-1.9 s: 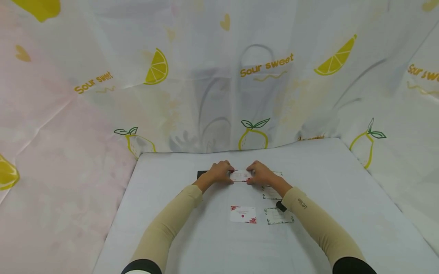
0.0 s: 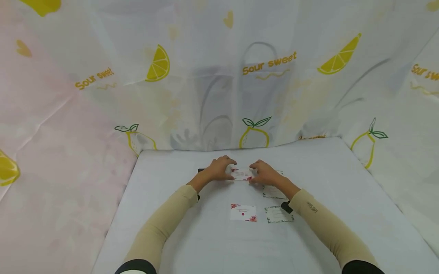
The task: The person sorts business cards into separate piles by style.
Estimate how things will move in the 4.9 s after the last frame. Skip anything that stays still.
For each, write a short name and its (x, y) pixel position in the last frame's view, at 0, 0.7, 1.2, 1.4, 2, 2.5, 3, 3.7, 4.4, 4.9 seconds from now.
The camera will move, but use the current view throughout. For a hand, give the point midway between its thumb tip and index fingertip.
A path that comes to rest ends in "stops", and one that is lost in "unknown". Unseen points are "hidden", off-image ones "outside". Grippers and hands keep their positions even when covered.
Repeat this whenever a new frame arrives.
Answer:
white business card with red flowers: (244, 212) (244, 212) (244, 212) (244, 212) (243, 213) (244, 214) (243, 203) (243, 197) (241, 189) (241, 177)
left hand: (232, 173) (232, 184) (233, 203) (233, 207) (233, 214) (234, 212) (234, 205) (235, 199) (233, 190) (233, 178)
right hand: (246, 175) (247, 186) (247, 199) (246, 207) (245, 214) (246, 213) (244, 200) (245, 197) (242, 192) (243, 180)

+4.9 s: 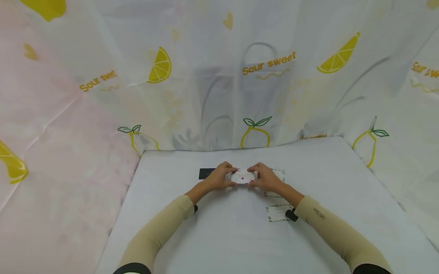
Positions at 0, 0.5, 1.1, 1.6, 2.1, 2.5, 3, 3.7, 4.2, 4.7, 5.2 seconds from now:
left hand: (234, 177) (235, 173) (234, 174) (234, 175) (233, 175) (233, 175) (233, 175) (233, 175) (234, 175) (234, 175) (244, 178)
right hand: (244, 179) (245, 172) (244, 174) (244, 175) (244, 175) (245, 175) (245, 175) (245, 176) (245, 175) (247, 176) (266, 175)

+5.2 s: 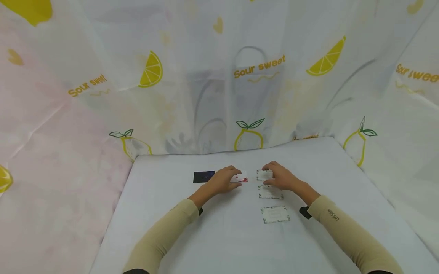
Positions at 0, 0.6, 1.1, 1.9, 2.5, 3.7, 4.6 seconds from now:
left hand: (238, 180) (250, 174) (257, 174) stops
right hand: (260, 177) (271, 173) stops

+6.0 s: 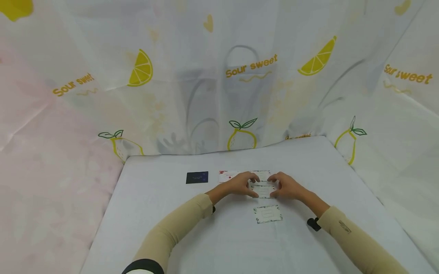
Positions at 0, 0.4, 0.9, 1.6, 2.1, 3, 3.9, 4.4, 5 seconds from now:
white business card with green leafy border: (263, 192) (263, 191) (263, 192) (264, 192) (265, 189) (261, 185) (261, 175) stops
left hand: (255, 190) (254, 191) (254, 192) (254, 191) (255, 189) (252, 186) (251, 176) stops
right hand: (265, 187) (265, 191) (264, 192) (266, 186) (268, 184) (264, 186) (263, 175) stops

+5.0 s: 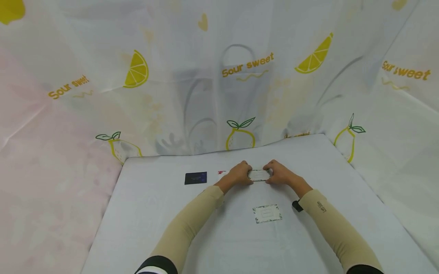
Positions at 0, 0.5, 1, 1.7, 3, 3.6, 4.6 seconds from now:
left hand: (249, 177) (249, 176) (250, 175) (250, 176) (254, 207) (255, 214) (255, 211)
right hand: (261, 176) (261, 176) (261, 174) (267, 174) (265, 208) (265, 214) (265, 204)

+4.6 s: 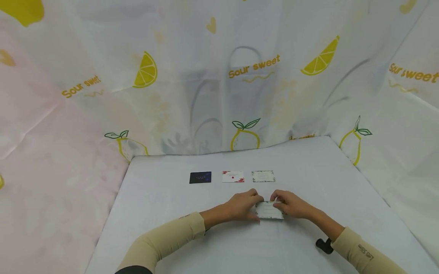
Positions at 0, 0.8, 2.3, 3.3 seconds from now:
white business card with green leafy border: (270, 210) (265, 197) (263, 176) (263, 176)
left hand: (259, 211) (255, 198) (254, 177) (253, 177)
right hand: (269, 204) (266, 200) (264, 176) (265, 177)

